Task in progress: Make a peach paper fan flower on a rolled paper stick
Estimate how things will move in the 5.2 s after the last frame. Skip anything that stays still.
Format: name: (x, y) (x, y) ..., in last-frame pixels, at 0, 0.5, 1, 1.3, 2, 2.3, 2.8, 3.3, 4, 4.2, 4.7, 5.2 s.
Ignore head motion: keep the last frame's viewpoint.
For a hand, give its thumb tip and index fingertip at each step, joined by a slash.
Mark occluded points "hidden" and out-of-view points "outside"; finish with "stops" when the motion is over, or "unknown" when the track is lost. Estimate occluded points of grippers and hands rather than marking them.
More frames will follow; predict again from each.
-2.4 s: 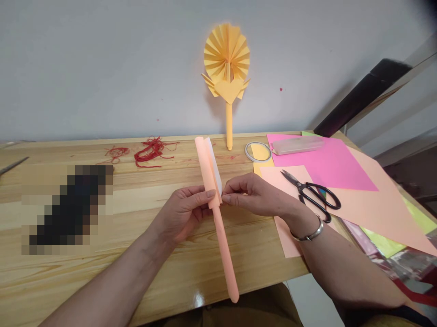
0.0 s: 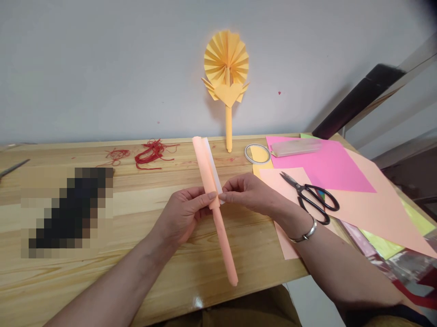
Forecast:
peach rolled paper stick with folded paper top: (216, 211) (215, 209) (214, 209) (213, 207) (213, 210) (211, 208) (210, 204) (212, 208) (212, 228) (210, 230) (205, 238) (187, 254)
left hand: (218, 193)/(220, 196) (217, 193)/(218, 197) (216, 192)/(217, 197) (216, 192)/(218, 193) (216, 192)/(218, 195) (212, 188)/(213, 193) (209, 186)/(210, 190) (214, 189)/(215, 192) (226, 211)/(226, 215) (226, 216)/(221, 218) (223, 225)/(215, 226) (222, 204)/(222, 212)
right hand: (222, 196)/(229, 203) (219, 198)/(232, 204) (219, 199)/(232, 204) (219, 201)/(230, 205) (221, 202)/(229, 207) (225, 202)/(227, 208) (215, 196)/(221, 200) (215, 190)/(222, 199) (233, 163)/(236, 176) (234, 161)/(237, 173) (230, 165)/(233, 179) (212, 190)/(217, 202)

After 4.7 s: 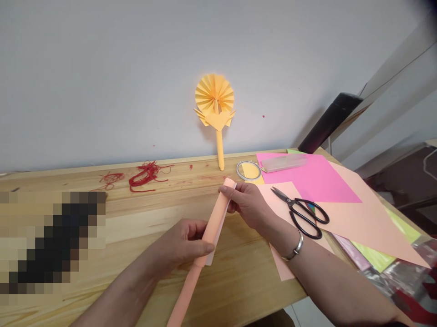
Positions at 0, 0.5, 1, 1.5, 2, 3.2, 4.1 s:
peach rolled paper stick with folded paper top: (198, 263) (179, 282) (178, 286) (174, 286) (174, 287) stops
left hand: (216, 248)/(208, 249) (215, 226)/(215, 234) (216, 225)/(211, 241) (214, 217)/(212, 223) (211, 214)/(216, 209) (212, 217)/(214, 214) (212, 217)/(212, 217)
right hand: (221, 187)/(225, 199) (204, 212)/(210, 223) (203, 213)/(208, 226) (212, 202)/(214, 211) (213, 204)/(214, 212) (209, 209)/(215, 204) (214, 208)/(208, 209)

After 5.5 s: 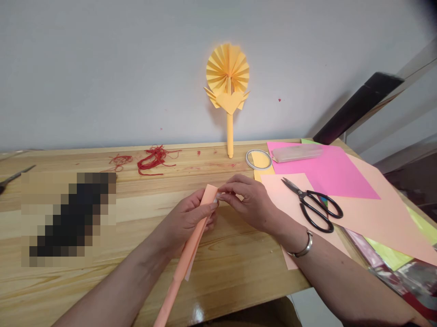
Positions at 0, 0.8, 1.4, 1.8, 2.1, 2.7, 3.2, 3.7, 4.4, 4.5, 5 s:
left hand: (220, 205)/(221, 203) (220, 204)/(221, 202) (220, 205)/(221, 203) (220, 204)/(224, 199) (222, 207)/(227, 200) (219, 201)/(224, 208) (221, 206)/(224, 211) (220, 202)/(218, 213) (218, 200)/(217, 206) stops

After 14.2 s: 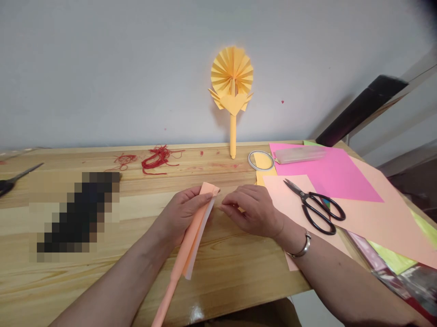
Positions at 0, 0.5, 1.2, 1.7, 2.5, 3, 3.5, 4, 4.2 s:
peach rolled paper stick with folded paper top: (179, 266) (182, 270) (181, 271) (180, 266) (178, 257) (200, 237) (209, 238) (209, 232) (209, 231)
left hand: (214, 193)/(216, 199) (220, 199)/(220, 206) (222, 201)/(225, 206) (217, 195)/(218, 203) (208, 188)/(207, 196) (178, 174)/(179, 181) (189, 181)/(190, 187) (180, 174)/(185, 179) (178, 174)/(186, 178)
right hand: (224, 206)/(226, 208) (222, 189)/(230, 201) (223, 189)/(228, 208) (219, 203)/(222, 194) (218, 211)/(214, 210) (205, 231)/(200, 201) (202, 240)/(200, 240) (203, 231)/(209, 231) (202, 227)/(209, 230)

